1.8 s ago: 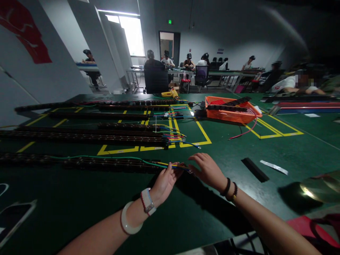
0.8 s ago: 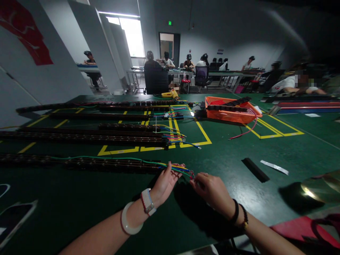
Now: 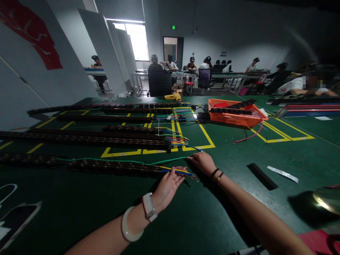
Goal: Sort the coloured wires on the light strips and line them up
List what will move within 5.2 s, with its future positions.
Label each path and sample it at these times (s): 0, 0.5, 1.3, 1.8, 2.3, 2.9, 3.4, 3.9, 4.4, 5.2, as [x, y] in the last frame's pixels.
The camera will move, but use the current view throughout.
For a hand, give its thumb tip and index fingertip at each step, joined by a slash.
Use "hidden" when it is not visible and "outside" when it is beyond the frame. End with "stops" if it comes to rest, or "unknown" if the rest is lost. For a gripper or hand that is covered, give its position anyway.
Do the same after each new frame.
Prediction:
left hand: [175, 168]/[181, 168] [175, 168]/[181, 168] [177, 170]/[182, 167] [177, 169]/[181, 166] [177, 169]/[182, 170] [177, 170]/[182, 174] [177, 169]/[182, 173] [183, 172]/[190, 184] [184, 174]/[189, 186] [186, 173]/[191, 186]
right hand: [188, 157]/[196, 163] [191, 181]/[198, 180] [191, 164]/[198, 170] [191, 165]/[200, 170] [190, 171]/[196, 176] [188, 169]/[195, 173] [191, 179]/[196, 178] [189, 176]/[195, 180] [188, 176]/[198, 180] [198, 161]/[199, 167]

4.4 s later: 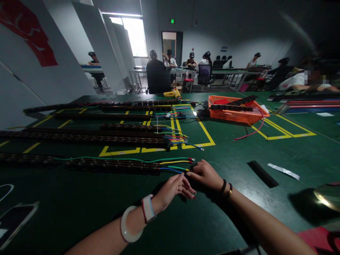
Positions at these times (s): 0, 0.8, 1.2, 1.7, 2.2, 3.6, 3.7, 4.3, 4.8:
left hand: [184, 173]/[189, 185] [186, 172]/[190, 185] [186, 172]/[190, 185] [187, 174]/[191, 188] [186, 174]/[191, 186] [173, 156]/[181, 156] stops
right hand: [188, 175]/[197, 179] [198, 159]/[199, 165] [196, 162]/[197, 168] [179, 172]/[178, 158] [172, 170]/[178, 168] [195, 161]/[199, 161] [194, 168]/[200, 170] [191, 171]/[197, 170] [182, 163]/[184, 166]

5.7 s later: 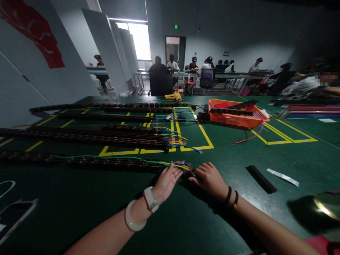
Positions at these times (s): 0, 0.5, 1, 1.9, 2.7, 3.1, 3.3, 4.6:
left hand: [174, 162]/[180, 162] [173, 160]/[179, 163] [174, 162]/[178, 164] [173, 161]/[178, 164] [176, 166]/[179, 168] [175, 166]/[180, 168] [175, 167]/[179, 167] [176, 168]/[179, 173]
right hand: [190, 179]/[198, 178] [188, 187]/[194, 192] [190, 152]/[195, 155] [191, 176]/[199, 177] [188, 164]/[195, 168] [192, 168]/[199, 173] [187, 182]/[197, 179] [187, 172]/[194, 175]

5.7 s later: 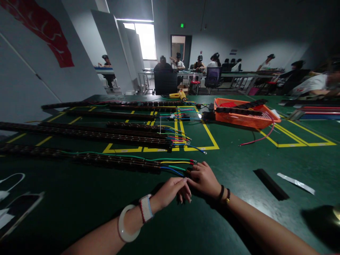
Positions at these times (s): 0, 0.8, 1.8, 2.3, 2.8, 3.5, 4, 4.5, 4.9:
bunch of coloured light-strip wires: [174, 166] [170, 166] [163, 166] [165, 166] [164, 167] [173, 169] [173, 166] [172, 169] [169, 167]
left hand: [188, 178]/[190, 193] [189, 179]/[190, 196] [172, 163]/[175, 165] [172, 163]/[178, 161] [174, 168]/[176, 168] [171, 165]/[180, 163] [170, 165]/[176, 159] [172, 166]/[179, 165] [174, 164]/[178, 166]
right hand: [186, 178]/[195, 182] [175, 174]/[175, 165] [174, 174]/[176, 164] [175, 172]/[179, 169] [176, 175]/[175, 169] [178, 167]/[181, 178] [180, 165]/[180, 176] [177, 174]/[180, 180] [179, 174]/[179, 172]

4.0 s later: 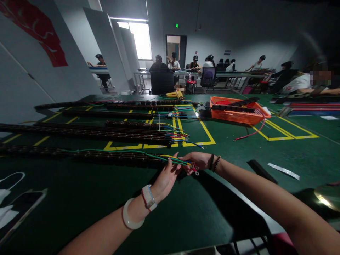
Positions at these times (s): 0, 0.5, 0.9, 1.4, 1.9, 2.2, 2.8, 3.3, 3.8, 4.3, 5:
left hand: [171, 158]/[176, 153] [172, 159]/[178, 158] [174, 157]/[177, 159] [171, 152]/[178, 154] [173, 152]/[178, 155] [170, 151]/[177, 156] [172, 153]/[178, 155] stops
right hand: [180, 159]/[180, 168] [177, 167]/[180, 172] [178, 167]/[179, 165] [194, 173]/[199, 174] [191, 177]/[194, 181] [192, 167]/[196, 171] [190, 150]/[195, 152] [190, 152]/[196, 156] [191, 175]/[196, 169] [195, 157]/[198, 160] [191, 157]/[196, 159]

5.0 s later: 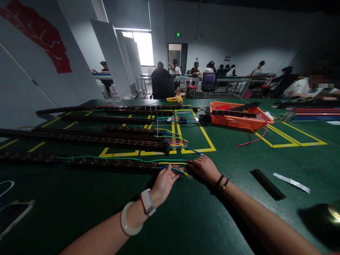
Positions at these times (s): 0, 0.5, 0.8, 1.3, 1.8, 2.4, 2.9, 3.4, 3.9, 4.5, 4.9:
left hand: [170, 162]/[178, 165] [171, 162]/[177, 165] [171, 162]/[179, 165] [176, 168]/[182, 174] [176, 168]/[182, 173] [188, 179]/[193, 200] [190, 182]/[194, 202] [189, 182]/[192, 201] [195, 219]/[186, 214] [195, 223]/[188, 217] [195, 222]/[187, 216]
right hand: [190, 165]/[196, 168] [187, 179]/[195, 179] [188, 175]/[194, 177] [187, 170]/[193, 174] [188, 182]/[196, 179] [185, 185]/[192, 185] [186, 186]/[192, 184] [189, 176]/[195, 179] [186, 167]/[185, 164] [171, 175]/[174, 169] [171, 173]/[175, 172]

